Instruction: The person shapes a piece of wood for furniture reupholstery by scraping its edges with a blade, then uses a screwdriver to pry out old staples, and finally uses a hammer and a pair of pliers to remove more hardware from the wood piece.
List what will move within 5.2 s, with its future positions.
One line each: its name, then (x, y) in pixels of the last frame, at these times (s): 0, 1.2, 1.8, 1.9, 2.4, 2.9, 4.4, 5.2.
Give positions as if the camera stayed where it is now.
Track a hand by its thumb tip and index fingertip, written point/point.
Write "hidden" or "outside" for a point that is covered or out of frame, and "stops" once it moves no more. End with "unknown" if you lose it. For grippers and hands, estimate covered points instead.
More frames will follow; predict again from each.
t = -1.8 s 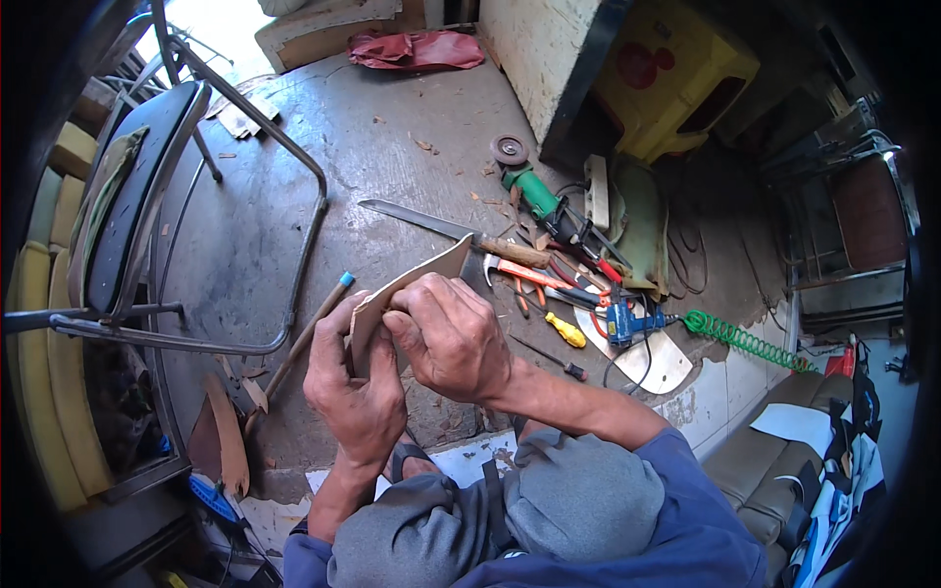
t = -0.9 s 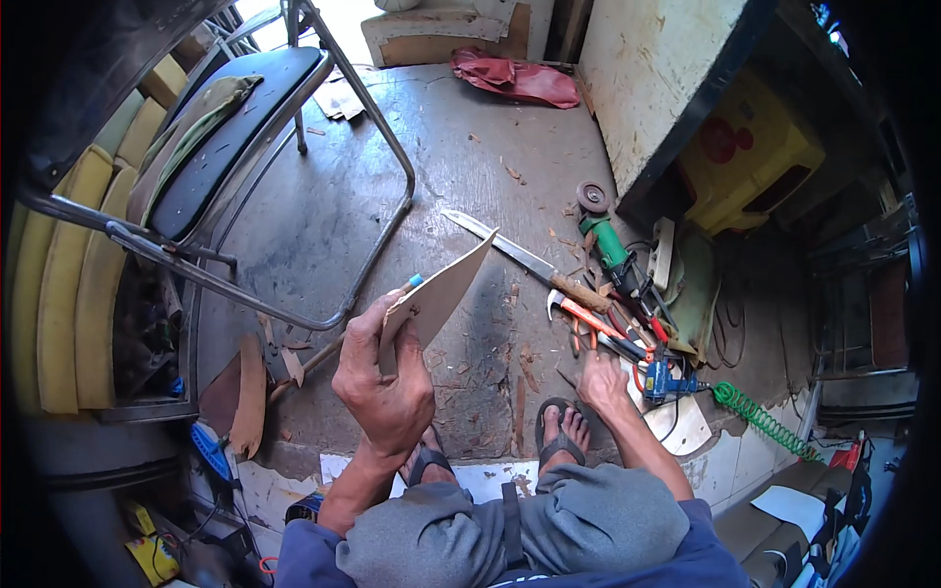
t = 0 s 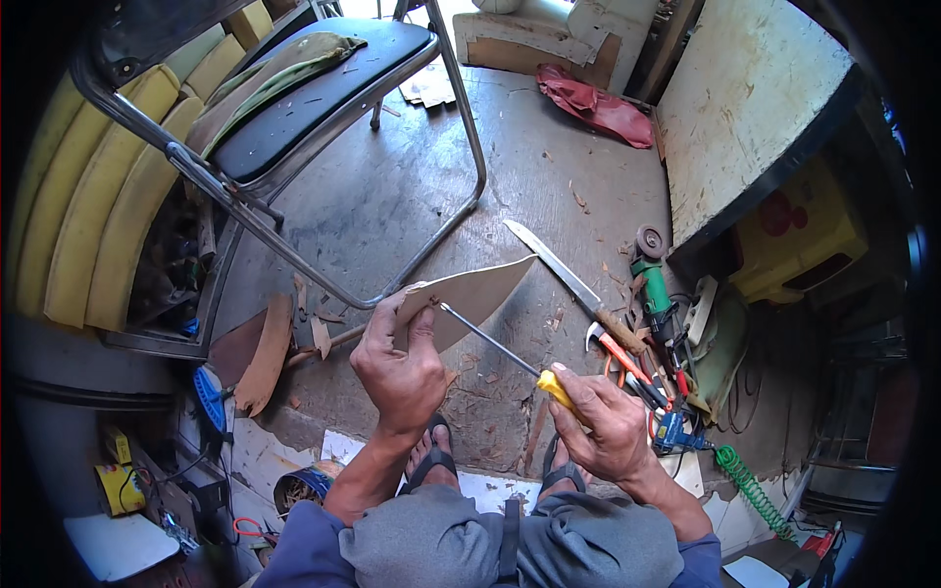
curved plywood piece: (465, 298) (457, 283) (455, 266) (448, 260) (447, 258) (438, 262) (439, 256) (499, 325)
yellow-handled screwdriver: (538, 376) (537, 376) (528, 377) (525, 371) (528, 368) (516, 379) (504, 386) (632, 423)
left hand: (424, 309)/(417, 293) (425, 307)/(421, 285) (415, 297)/(412, 278) (411, 297)/(409, 277) (408, 299)/(411, 276) (401, 302)/(406, 278) (403, 299)/(408, 275) (513, 429)/(527, 410)
right hand: (555, 409)/(558, 366) (548, 413)/(553, 368) (538, 400)/(539, 377) (538, 397)/(545, 367) (531, 400)/(541, 363) (534, 401)/(526, 389) (520, 401)/(495, 395) (628, 436)/(640, 425)

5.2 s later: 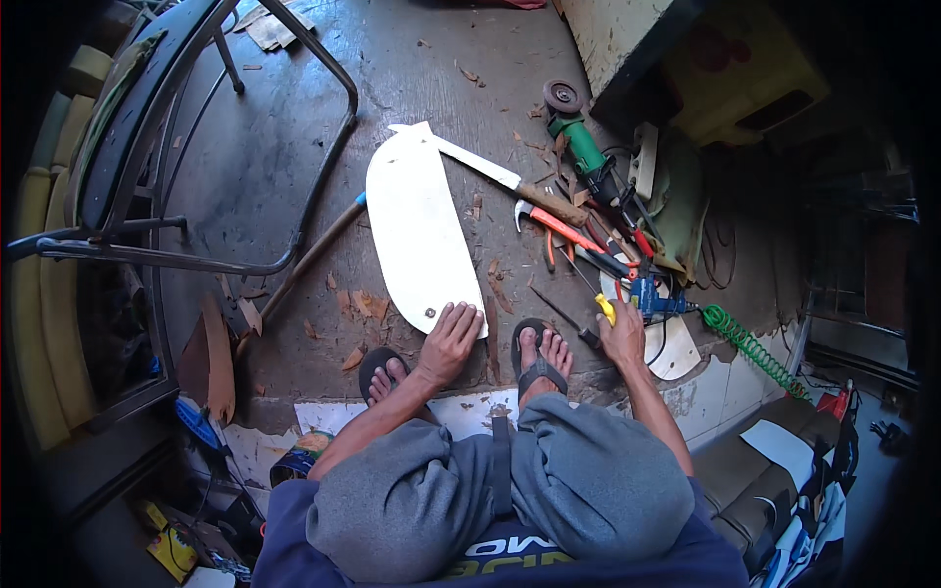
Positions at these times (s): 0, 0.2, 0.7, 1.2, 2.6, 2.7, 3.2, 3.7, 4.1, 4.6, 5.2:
curved plywood piece: (421, 232) (424, 236) (426, 232) (426, 231) (426, 232) (426, 233) (427, 232) (428, 231) (428, 231) (336, 242) (428, 274)
orange-handled claw hammer: (566, 232) (566, 232) (560, 257) (525, 329) (525, 329) (527, 326) (527, 330) (544, 310) (539, 319) (548, 270) (544, 311)
left hand: (471, 338)/(479, 313) (467, 344)/(478, 317) (462, 344)/(472, 322) (462, 343)/(467, 329) (461, 341)/(467, 327) (460, 339)/(466, 325) (460, 339)/(467, 326) (465, 341)/(470, 326) (467, 343)/(471, 331) (245, 296)/(252, 277) (266, 297)/(286, 271)
right hand: (601, 314)/(612, 300) (583, 282)/(592, 260) (559, 269)/(561, 258) (523, 340)/(534, 331) (528, 340)/(541, 333) (527, 337)/(541, 330) (525, 339)/(537, 331) (538, 324)/(553, 323) (535, 330)/(552, 327) (558, 260)/(570, 232) (589, 204)/(595, 198)

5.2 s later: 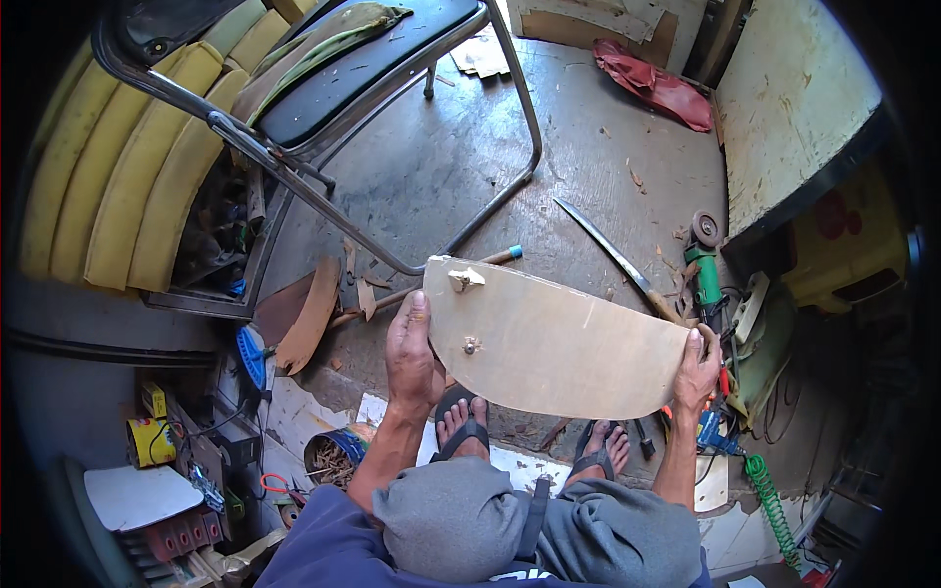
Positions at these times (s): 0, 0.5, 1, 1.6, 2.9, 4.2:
curved plywood piece: (556, 341) (560, 392) (558, 418) (559, 422) (556, 422) (535, 356)
orange-handled pliers: (662, 346) (662, 346) (662, 346) (662, 346) (662, 346) (632, 354)
left hand: (418, 297)/(442, 284) (504, 334)/(510, 322) (522, 357)/(528, 344) (522, 358)/(527, 344) (516, 353)/(518, 339) (567, 319)/(551, 310)
right hand: (695, 331)/(700, 327) (597, 332)/(591, 314) (543, 354)/(540, 351) (542, 355)/(541, 350) (534, 355)/(531, 339) (659, 388)/(646, 360)

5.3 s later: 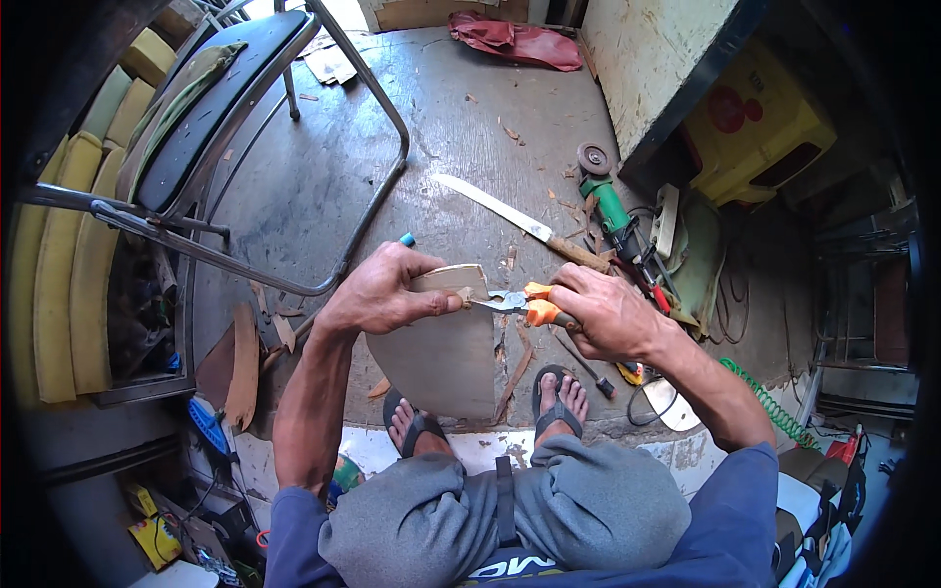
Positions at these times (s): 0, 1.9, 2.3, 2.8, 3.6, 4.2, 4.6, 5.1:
curved plywood piece: (438, 350) (449, 349) (450, 353) (431, 355) (418, 234) (391, 240) stops
yellow-handled screwdriver: (629, 372) (629, 372) (629, 372) (629, 372) (629, 372) (629, 372) (618, 354) (609, 365)
orange-handled pliers: (532, 304) (529, 309) (525, 308) (604, 296) (635, 306) stops
left hand: (461, 311)/(454, 296) (475, 298)/(466, 289) (467, 302)/(460, 293) (413, 314)/(410, 304) (390, 271)/(388, 250) (354, 275)/(345, 269) (340, 280)/(327, 273) (361, 289)/(346, 281)
right hand: (578, 321)/(553, 302) (561, 339)/(544, 312) (559, 332)/(537, 307) (620, 328)/(617, 306) (634, 332)/(634, 323) (591, 388)/(593, 383) (628, 368)/(630, 360) (612, 390)/(624, 382)

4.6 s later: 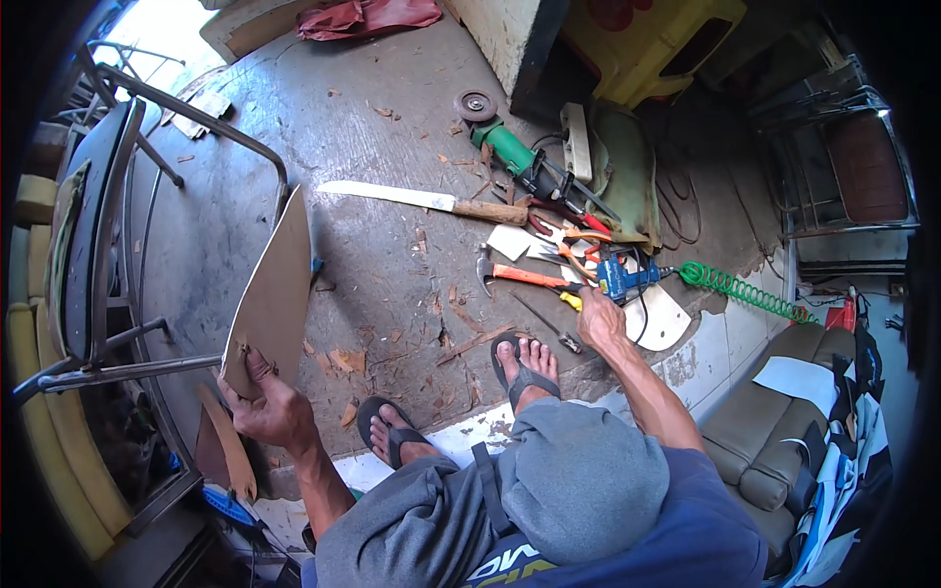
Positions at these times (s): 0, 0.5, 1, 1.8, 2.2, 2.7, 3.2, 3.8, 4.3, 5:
curved plywood piece: (272, 294) (276, 297) (267, 302) (286, 300) (273, 303) (266, 310) stops
yellow-handled screwdriver: (568, 297) (559, 317) (396, 369) (401, 370) (399, 371) (393, 372) (400, 368) (396, 372) (398, 358) (394, 364)
left hand: (246, 354)/(234, 350) (267, 354)/(253, 350) (269, 351)/(256, 350) (268, 356)/(259, 349) (268, 361)/(257, 356) (265, 358)/(254, 353) (268, 355)/(257, 350) (266, 359)/(256, 354) stops
right hand: (584, 305)/(584, 297) (571, 340)/(582, 325) (441, 389)/(418, 351) (440, 378)/(415, 358) (438, 357)/(410, 379) (441, 379)/(402, 349) (427, 380)/(405, 341) (415, 376)/(417, 349) (426, 374)/(418, 346) (423, 379)/(395, 337)

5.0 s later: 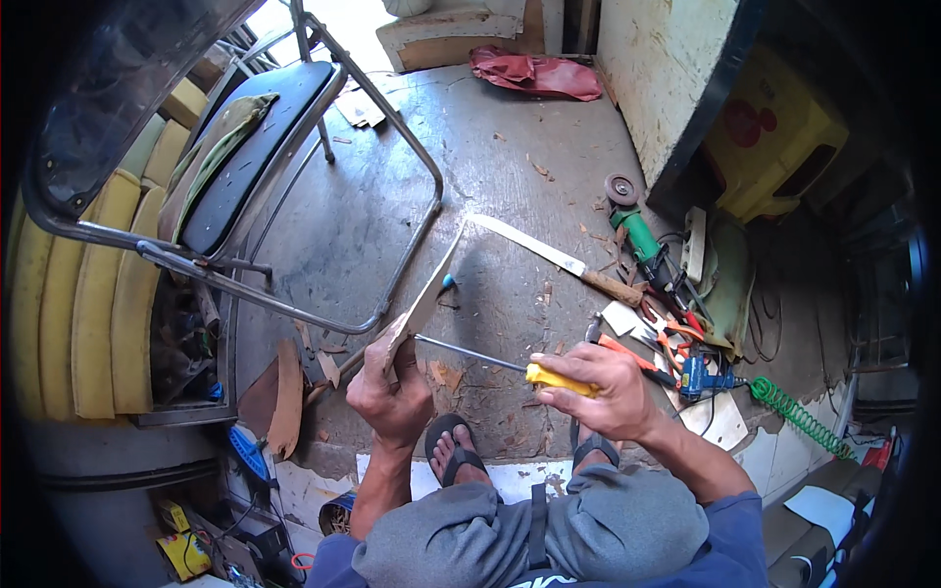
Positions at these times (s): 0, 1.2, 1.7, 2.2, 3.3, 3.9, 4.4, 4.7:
curved plywood piece: (423, 298) (428, 299) (473, 310) (446, 326) (483, 343) (469, 381) (462, 383) (461, 382)
yellow-handled screwdriver: (534, 372) (544, 362) (494, 345) (595, 333) (618, 330) (565, 401) (600, 400) (579, 399)
left hand: (405, 340)/(398, 328) (418, 337)/(409, 325) (458, 346)/(451, 331) (382, 338)/(373, 326) (350, 358)/(358, 347) (478, 377)/(472, 362) (528, 387)/(527, 369) (530, 390)/(531, 365)
right hand: (545, 395)/(535, 354) (537, 373)/(549, 354) (470, 347)/(484, 333) (576, 330)/(584, 331) (611, 296)/(601, 302) (548, 382)/(549, 372) (596, 416)/(601, 387) (589, 409)/(579, 390)

